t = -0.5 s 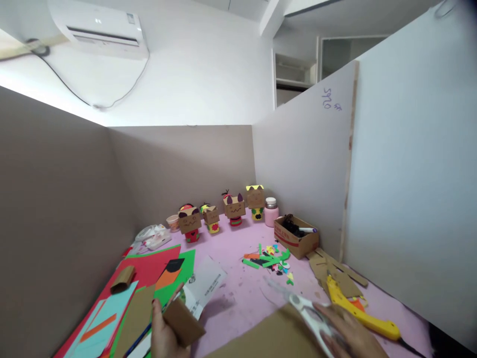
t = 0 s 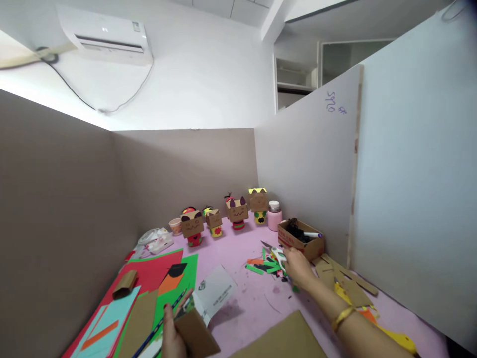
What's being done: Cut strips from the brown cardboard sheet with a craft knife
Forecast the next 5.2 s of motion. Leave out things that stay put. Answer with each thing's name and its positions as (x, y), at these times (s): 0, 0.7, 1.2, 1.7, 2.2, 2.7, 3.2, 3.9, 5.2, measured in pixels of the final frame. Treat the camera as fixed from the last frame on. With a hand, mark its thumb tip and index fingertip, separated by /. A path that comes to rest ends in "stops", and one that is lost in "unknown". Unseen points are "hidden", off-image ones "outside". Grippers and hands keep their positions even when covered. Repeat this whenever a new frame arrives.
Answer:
white-handled scissors: (278, 256) (302, 230) (295, 232) (306, 238) stops
folded cardboard strip with printed back: (200, 313) (205, 312) (206, 313) (220, 326) (227, 322) (229, 313) (231, 314) (237, 311) (235, 310)
left hand: (178, 305)/(190, 289) (185, 304)/(196, 289) (186, 304)/(199, 291) (201, 298)/(209, 287) (211, 308)/(211, 291) (209, 301)/(215, 287) (207, 306)/(212, 292) (218, 308)/(216, 293) (240, 323)/(213, 294)
right hand: (282, 260)/(284, 257) (309, 237)/(309, 235) (301, 234)/(303, 233) (249, 311)/(246, 279) (231, 347)/(243, 270) (238, 307)/(241, 274) (254, 280)/(245, 273) (255, 276)/(249, 266) (246, 311)/(244, 271)

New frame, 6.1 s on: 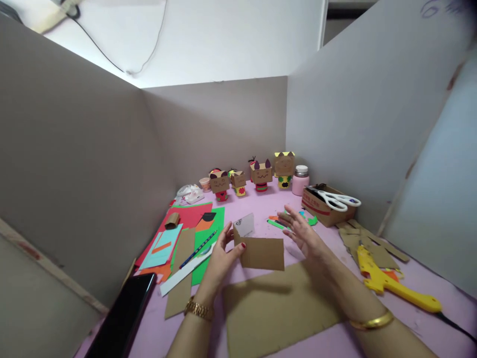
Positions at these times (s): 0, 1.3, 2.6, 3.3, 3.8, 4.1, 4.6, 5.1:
folded cardboard strip with printed back: (250, 245) (258, 282) (260, 241) (248, 230) (256, 226) (263, 238) (244, 223) (244, 223)
flat brown cardboard strip: (181, 271) (181, 271) (181, 271) (170, 269) (159, 309) (196, 271) (238, 265) (236, 269)
long white cardboard strip: (189, 268) (189, 268) (189, 268) (177, 252) (176, 273) (161, 335) (203, 272) (203, 272)
slim blue craft knife: (198, 251) (198, 251) (198, 251) (191, 238) (204, 246) stops
left hand: (245, 242)/(232, 222) (276, 307)/(239, 253) (213, 268)/(215, 256) (144, 314)/(164, 282) (91, 314)/(106, 306) (117, 296)/(135, 288) (190, 267)/(199, 268) (258, 258)/(264, 240)
right hand: (290, 224)/(284, 207) (281, 311)/(278, 317) (281, 249)/(276, 245) (273, 249)/(273, 254) (279, 246)/(283, 255) (273, 249)/(271, 250) (284, 251)/(277, 245) (279, 251)/(273, 252)

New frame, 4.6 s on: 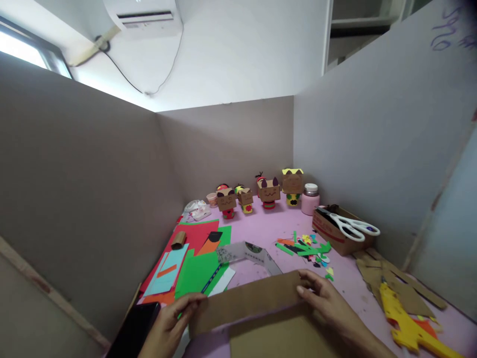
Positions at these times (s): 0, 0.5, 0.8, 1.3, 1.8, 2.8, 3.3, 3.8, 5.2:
folded cardboard strip with printed back: (252, 253) (252, 253) (252, 253) (257, 253) (256, 248) (271, 275) (269, 267) (270, 273) (279, 270)
flat brown cardboard strip: (247, 300) (245, 303) (241, 305) (196, 236) (200, 276) (206, 267) stops
left hand: (197, 303)/(206, 302) (269, 294)/(275, 273) (272, 290)/(283, 265) (217, 253)/(231, 254) (204, 262)/(207, 250) (255, 278)/(251, 267) (258, 258)/(254, 248) unknown
right hand: (298, 289)/(289, 279) (292, 286)/(285, 286) (291, 289)/(283, 288) (290, 280)/(286, 275) (289, 273)/(291, 287) (288, 306)/(276, 267) (288, 284)/(280, 249) (283, 258)/(279, 251) (288, 256)/(280, 247)

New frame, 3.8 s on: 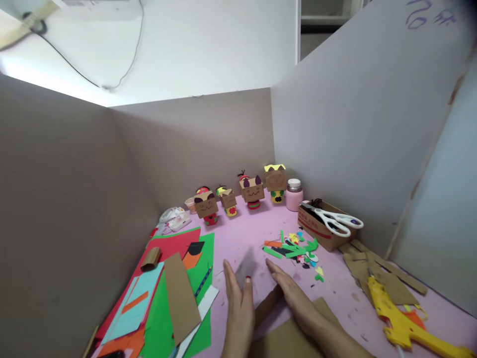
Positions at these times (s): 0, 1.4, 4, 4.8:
folded cardboard strip with printed back: (257, 288) (267, 284) (254, 283) (205, 305)
large brown cardboard sheet: (283, 337) (283, 337) outside outside
right hand: (270, 269)/(266, 259) (275, 267)/(267, 254) (329, 335)/(324, 327) (334, 318)/(333, 307)

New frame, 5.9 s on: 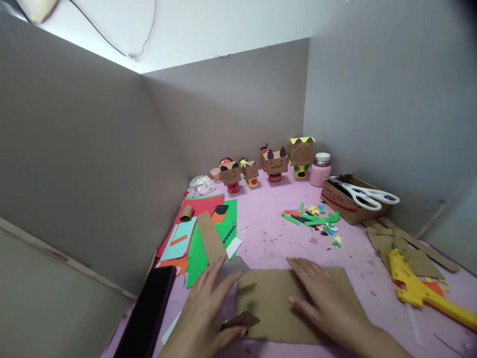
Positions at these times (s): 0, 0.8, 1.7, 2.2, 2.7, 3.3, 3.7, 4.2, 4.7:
folded cardboard strip with printed back: (236, 293) (253, 313) (264, 320) (258, 320) (262, 326) (264, 323) (264, 324) (257, 318) (250, 329)
large brown cardboard sheet: (294, 303) (301, 308) (284, 320) (281, 318) (283, 322) (286, 327) (291, 323) (287, 320) (287, 325)
left hand: (237, 327)/(240, 277) (267, 339)/(251, 284) (276, 352)/(254, 280) outside/(248, 284) outside/(255, 284) outside/(257, 285) outside/(258, 287) (274, 353)/(245, 279) (223, 297)/(223, 283)
right hand: (298, 299)/(289, 264) (314, 312)/(303, 300) (306, 353)/(267, 316) (293, 353)/(261, 316) unknown

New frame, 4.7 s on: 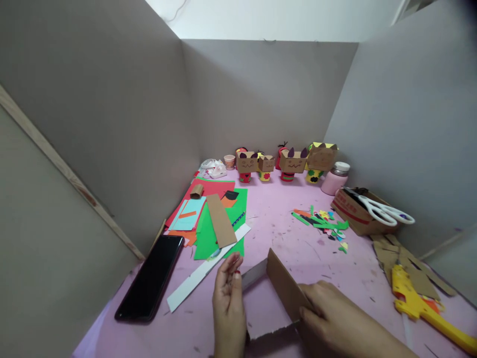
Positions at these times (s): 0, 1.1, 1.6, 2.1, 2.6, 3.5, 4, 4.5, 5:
folded cardboard strip with printed back: (259, 301) (263, 302) (264, 306) (264, 306) (258, 304) (259, 303) (259, 305) (258, 302) (237, 269)
large brown cardboard sheet: (297, 303) (299, 307) (299, 309) (300, 310) (301, 313) (298, 304) (296, 301) (305, 310) (328, 310)
left hand: (237, 269)/(235, 257) (256, 340)/(262, 271) (273, 330)/(264, 276) (274, 339)/(266, 276) (260, 356)/(252, 269) (257, 349)/(259, 275) (262, 346)/(260, 280) (263, 339)/(259, 280) (227, 267)/(220, 245)
right hand: (307, 314)/(302, 327) (306, 310)/(301, 323) (305, 314)/(298, 327) (305, 317)/(296, 328) (307, 314)/(299, 326) (309, 317)/(300, 327) (304, 317)/(301, 329) (312, 308)/(309, 316) (334, 304)/(324, 294)

